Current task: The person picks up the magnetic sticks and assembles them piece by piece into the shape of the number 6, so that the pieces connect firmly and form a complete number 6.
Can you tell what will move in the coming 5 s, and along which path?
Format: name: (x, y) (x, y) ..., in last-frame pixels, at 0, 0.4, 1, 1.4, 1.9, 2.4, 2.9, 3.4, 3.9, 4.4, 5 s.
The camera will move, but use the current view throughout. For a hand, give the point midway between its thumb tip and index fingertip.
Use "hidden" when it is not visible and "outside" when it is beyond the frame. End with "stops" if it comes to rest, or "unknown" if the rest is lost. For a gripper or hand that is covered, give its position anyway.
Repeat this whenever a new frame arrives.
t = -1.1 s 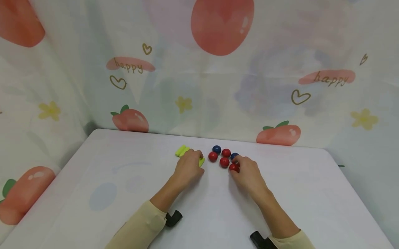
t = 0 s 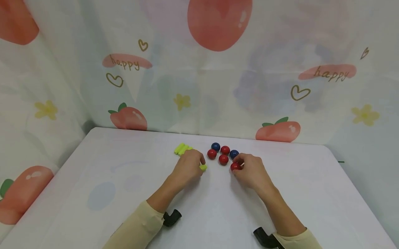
yellow-green magnetic stick: (203, 167) (207, 173) (211, 177) stops
red magnetic ball: (235, 167) (231, 173) (226, 177) stops
red magnetic ball: (212, 154) (212, 154) (212, 154) (212, 154) (212, 154) (212, 154) (212, 154) (212, 154) (212, 154) (212, 155) (207, 161)
left hand: (210, 169) (215, 173) (219, 176) (222, 176) (222, 176) (222, 176) (220, 174) (219, 155) (222, 154) (222, 155) (216, 161)
right hand: (240, 167) (235, 172) (231, 176) stops

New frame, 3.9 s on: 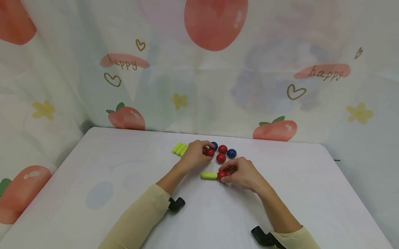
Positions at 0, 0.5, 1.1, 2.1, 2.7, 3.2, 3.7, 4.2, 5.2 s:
red magnetic ball: (209, 153) (210, 154) (204, 160) (195, 169) (196, 172) stops
left hand: (220, 153) (219, 154) (213, 160) (205, 170) (206, 173) (206, 173) (206, 173) (200, 167) (203, 154)

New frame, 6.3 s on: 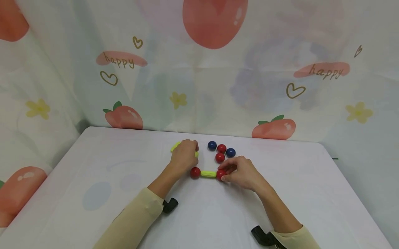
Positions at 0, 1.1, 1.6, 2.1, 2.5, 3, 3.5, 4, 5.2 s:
yellow-green magnetic stick: (196, 155) (188, 164) (190, 178) (194, 183) stops
left hand: (203, 156) (197, 165) (200, 172) (202, 178) (202, 179) (202, 180) (202, 181) (202, 180) (205, 171)

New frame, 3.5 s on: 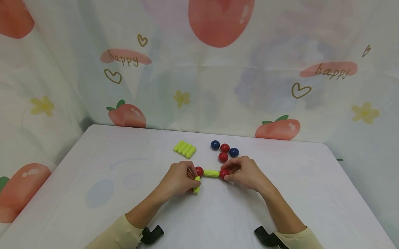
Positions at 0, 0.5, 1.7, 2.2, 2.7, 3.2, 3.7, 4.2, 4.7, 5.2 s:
left hand: (205, 180) (205, 179) (208, 171) stops
right hand: (230, 173) (230, 173) (230, 173) (230, 172) (230, 173) (234, 168) (246, 153) (241, 155) stops

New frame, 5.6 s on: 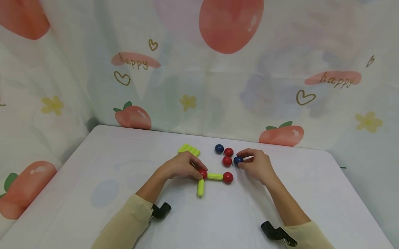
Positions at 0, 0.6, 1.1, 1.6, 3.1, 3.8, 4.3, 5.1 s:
blue magnetic ball: (238, 161) (238, 167) (227, 179) (210, 201) (200, 202) stops
right hand: (245, 158) (244, 165) (233, 178) (217, 201) (206, 202) (210, 196) (229, 177) (233, 176)

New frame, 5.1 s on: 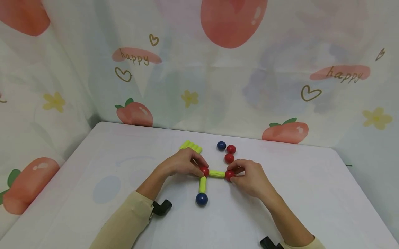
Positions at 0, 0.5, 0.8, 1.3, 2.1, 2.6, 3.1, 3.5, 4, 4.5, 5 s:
yellow-green magnetic stick: (199, 149) (199, 149) (199, 149) (199, 149) (201, 151) (202, 154) (199, 161) (196, 172) (198, 184) (205, 202) (205, 213)
left hand: (213, 171) (210, 168) (205, 158) (207, 152) (207, 152) (208, 155) (206, 162) (205, 169) (207, 179) (214, 196) (213, 209)

